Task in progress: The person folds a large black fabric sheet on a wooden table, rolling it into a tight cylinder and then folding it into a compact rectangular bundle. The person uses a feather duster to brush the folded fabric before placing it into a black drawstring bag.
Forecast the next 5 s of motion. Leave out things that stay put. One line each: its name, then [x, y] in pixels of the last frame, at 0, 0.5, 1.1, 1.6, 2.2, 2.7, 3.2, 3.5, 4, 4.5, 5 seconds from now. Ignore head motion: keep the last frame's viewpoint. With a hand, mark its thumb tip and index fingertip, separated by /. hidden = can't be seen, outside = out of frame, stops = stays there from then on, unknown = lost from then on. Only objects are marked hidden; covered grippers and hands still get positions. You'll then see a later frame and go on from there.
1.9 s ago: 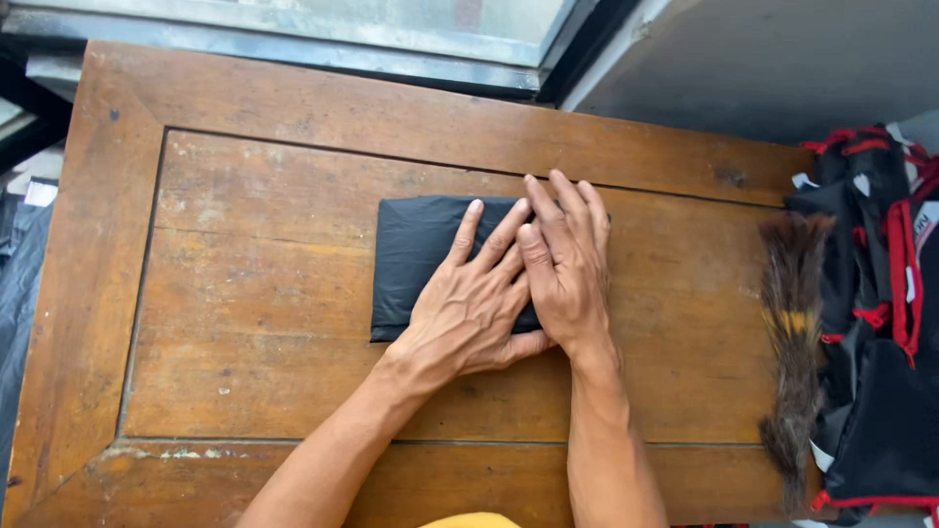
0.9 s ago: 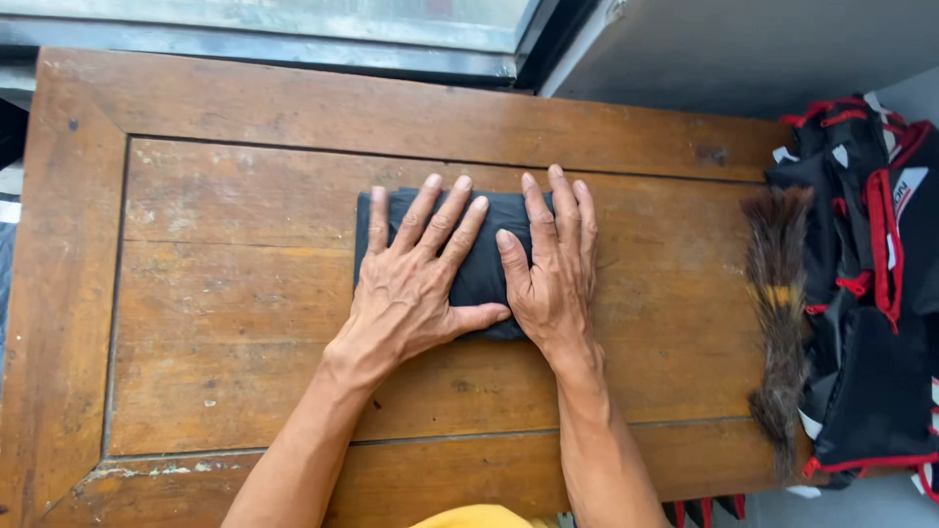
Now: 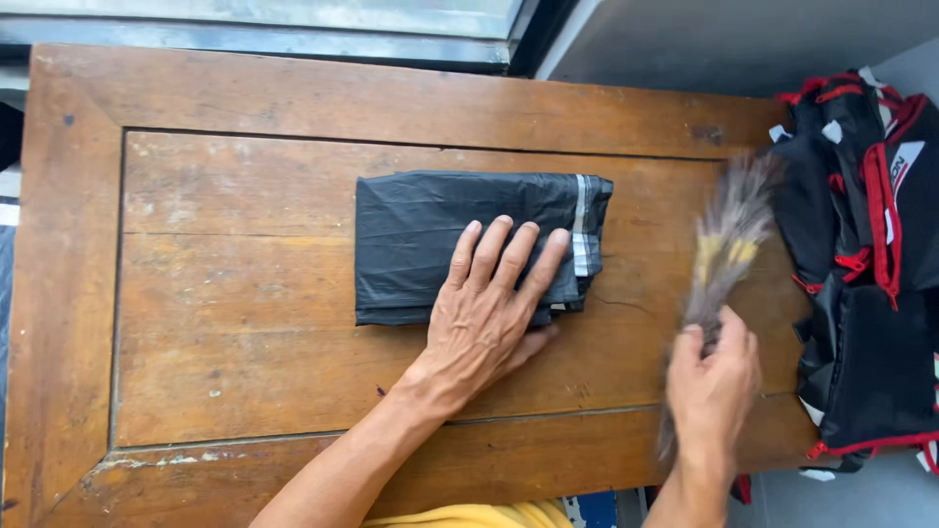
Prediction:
folded black fabric sheet: [478, 246] [465, 247] [479, 243] [484, 236] [471, 245] [479, 248] [491, 267] [488, 303] [488, 359] [481, 262] [446, 229]
brown feather duster: [719, 271] [539, 258] [383, 322] [398, 278] [408, 279] [597, 270] [628, 273] stops
left hand: [549, 330]/[564, 237] [512, 323]/[444, 170] [551, 245]/[551, 226] [590, 247]/[558, 235] [606, 273]/[561, 247] [513, 230]/[517, 175] [523, 267]/[525, 193] [487, 308]/[459, 181] [432, 365]/[412, 261] [401, 282]/[417, 261] [432, 345]/[435, 233]
right hand: [695, 333]/[721, 309] [554, 330]/[548, 276] [426, 410]/[434, 342] [387, 413]/[402, 375] [454, 342]/[453, 339] [590, 332]/[603, 309] [588, 270]/[630, 194] [523, 297]/[524, 220] [530, 347]/[525, 237] [544, 274]/[547, 219] [520, 307]/[541, 242]

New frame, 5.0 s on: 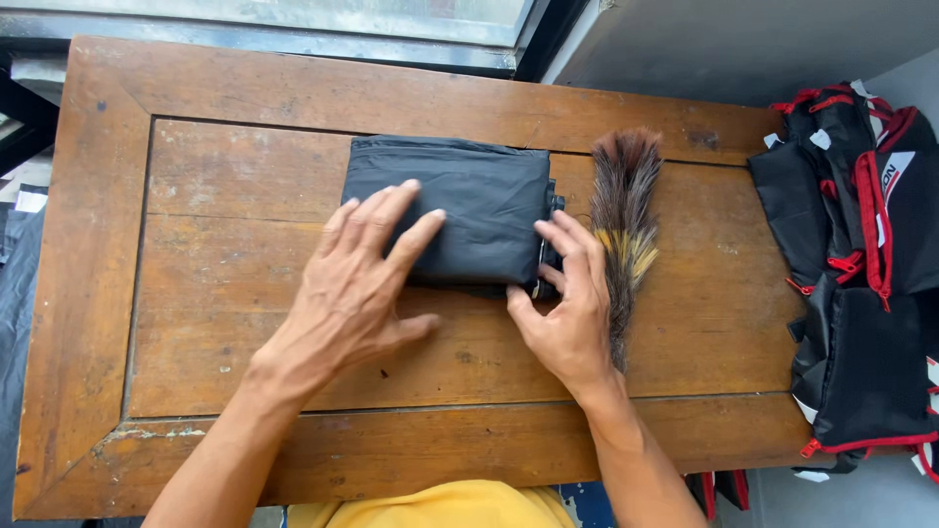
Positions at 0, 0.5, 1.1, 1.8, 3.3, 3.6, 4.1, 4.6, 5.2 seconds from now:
folded black fabric sheet: [449, 213] [451, 202] [457, 212] [453, 209] [457, 256] [469, 259] stops
brown feather duster: [622, 264] [622, 264] [622, 264] [622, 264] [622, 264] [621, 266] [547, 270] [375, 329] [377, 336]
left hand: [432, 326]/[439, 214] [457, 253]/[470, 212] [418, 263]/[459, 223] [484, 299]/[520, 223] [526, 313]/[532, 222] [514, 294]/[524, 247] [286, 179]/[358, 158] [278, 182]/[340, 171] [247, 169]/[312, 148]
right hand: [518, 289]/[538, 226] [505, 247]/[543, 217] [525, 262]/[544, 262] [509, 267]/[538, 218] [516, 273]/[536, 217] [593, 332]/[636, 279] [527, 346]/[548, 289] [373, 415]/[339, 403] [398, 431]/[372, 442]

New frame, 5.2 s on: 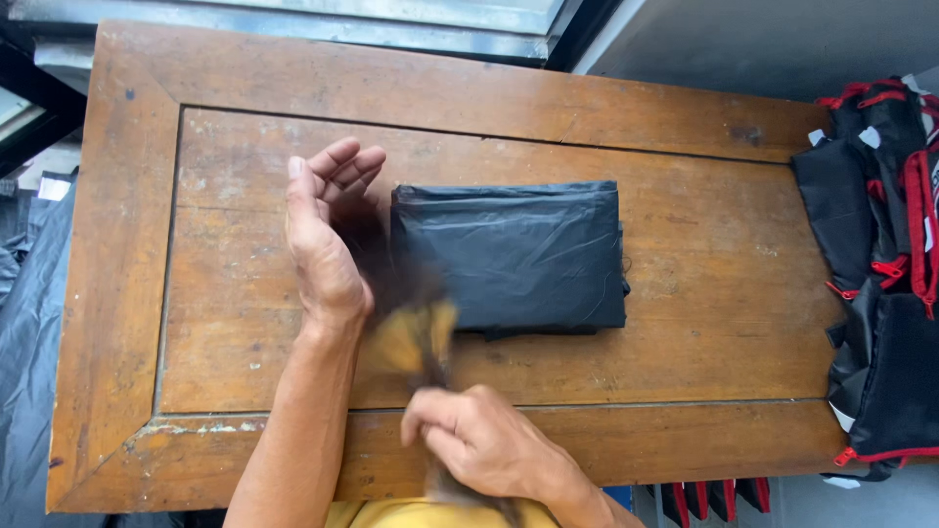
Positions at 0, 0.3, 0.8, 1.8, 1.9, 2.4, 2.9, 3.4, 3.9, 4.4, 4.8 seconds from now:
folded black fabric sheet: [508, 258] [508, 258] [510, 258] [512, 269] [514, 267] [509, 264] [512, 253] [523, 246] [514, 247] stops
brown feather duster: [414, 337] [432, 326] [655, 281] [651, 275] [662, 272] stops
left hand: [289, 169]/[352, 146] [309, 177]/[357, 150] [535, 272]/[540, 216] [562, 352]/[614, 223] [566, 354]/[613, 225] [563, 341]/[578, 226] [523, 333]/[572, 244] [564, 301]/[531, 161] [525, 344]/[549, 185] [541, 315]/[522, 192] [534, 313]/[528, 179]
right hand: [437, 434]/[411, 445] [456, 415]/[434, 423] [607, 344]/[588, 340] [638, 328]/[633, 267] [665, 295]/[663, 243] [565, 205]/[546, 189] [572, 211]/[565, 188] [550, 204]/[560, 177] [526, 302]/[560, 226] [524, 290]/[542, 248] [508, 360]/[525, 234]

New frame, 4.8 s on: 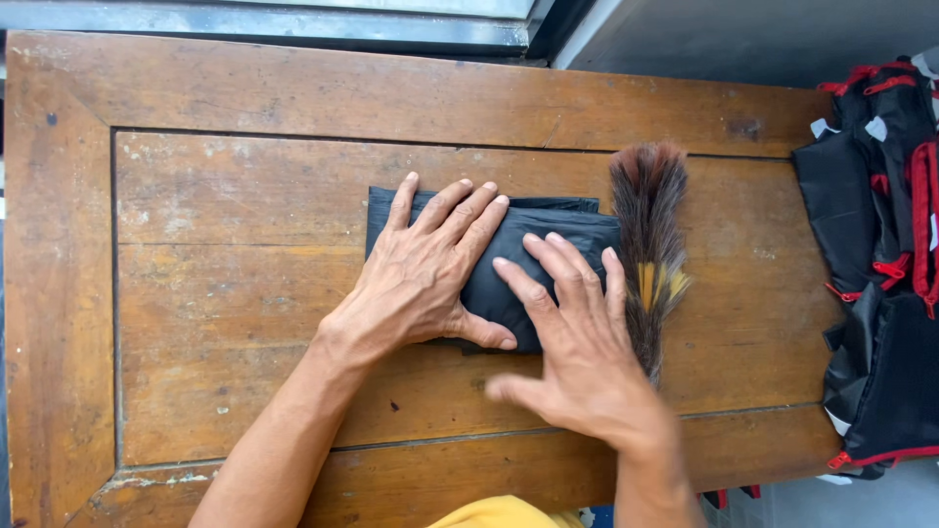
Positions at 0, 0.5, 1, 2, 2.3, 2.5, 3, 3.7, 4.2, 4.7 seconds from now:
folded black fabric sheet: [489, 271] [490, 268] [492, 284] [488, 303] [503, 287] [500, 291] [656, 327] [656, 327] [497, 321] [422, 343]
brown feather duster: [650, 286] [650, 286] [647, 290] [535, 295] [648, 285] [610, 289] [586, 293] stops
black pouch with red zipper: [901, 381] [901, 381] [901, 381] [901, 381] [901, 381] [901, 381] [901, 381] outside [696, 230] [669, 267]
left hand: [514, 346]/[503, 200] [534, 316]/[528, 205] [529, 317]/[521, 211] [501, 301]/[507, 198] [550, 341]/[559, 246] [539, 338]/[544, 246] [764, 482]/[824, 438] [732, 432]/[774, 404] [555, 375]/[618, 317] [562, 391]/[570, 303]
right hand: [488, 397]/[500, 267] [525, 223]/[542, 172] [625, 344]/[690, 287] [553, 378]/[556, 316] [637, 355]/[652, 303] [605, 362]/[613, 299] [850, 410]/[854, 374] outside [609, 299]/[617, 277] [596, 302]/[576, 254]

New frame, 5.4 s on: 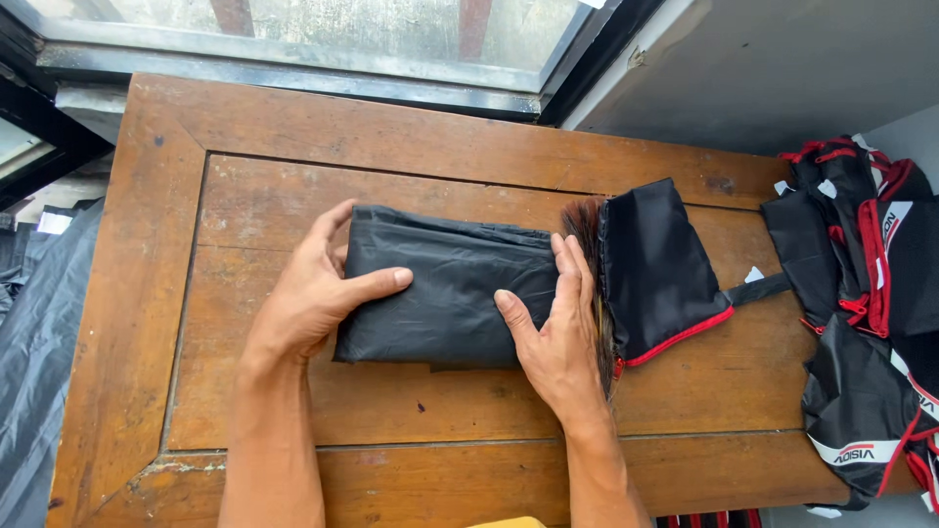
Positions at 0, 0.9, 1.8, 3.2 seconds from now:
folded black fabric sheet: [455, 290] [466, 352] [487, 356] [459, 340]
left hand: [402, 272]/[355, 202] [371, 437]/[425, 352] [440, 389]/[470, 364] [485, 374]/[484, 380]
right hand: [503, 296]/[559, 239] [518, 391]/[556, 244] [463, 522]/[511, 511] [515, 382]/[507, 328]

